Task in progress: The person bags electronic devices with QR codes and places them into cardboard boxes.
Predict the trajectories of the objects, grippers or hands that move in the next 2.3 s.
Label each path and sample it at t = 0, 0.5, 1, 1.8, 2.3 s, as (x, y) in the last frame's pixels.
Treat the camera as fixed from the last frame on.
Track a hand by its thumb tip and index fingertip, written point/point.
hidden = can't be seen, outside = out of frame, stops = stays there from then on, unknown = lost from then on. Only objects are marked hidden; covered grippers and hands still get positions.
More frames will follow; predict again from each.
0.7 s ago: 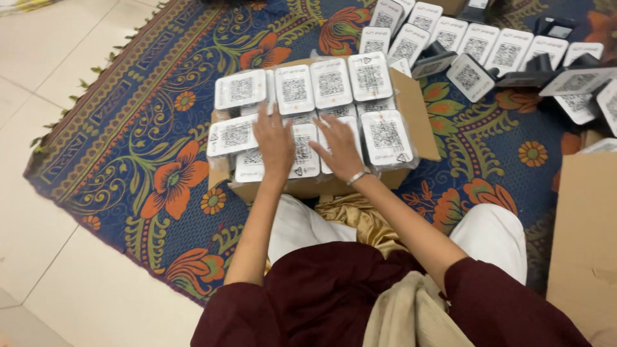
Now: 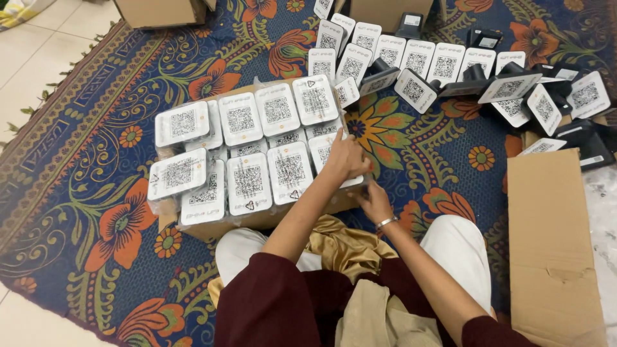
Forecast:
cardboard box filled with bagged QR devices: (258, 156) (227, 147) (165, 118) (156, 109) (163, 114)
left hand: (367, 159)/(353, 158) (330, 133)/(318, 138) (242, 140)/(246, 101) (214, 98)/(223, 82) (248, 93)/(247, 81)
right hand: (348, 193)/(359, 180) (322, 169)/(330, 149) (262, 110)/(269, 86) (292, 183)/(275, 153) (298, 177)/(292, 152)

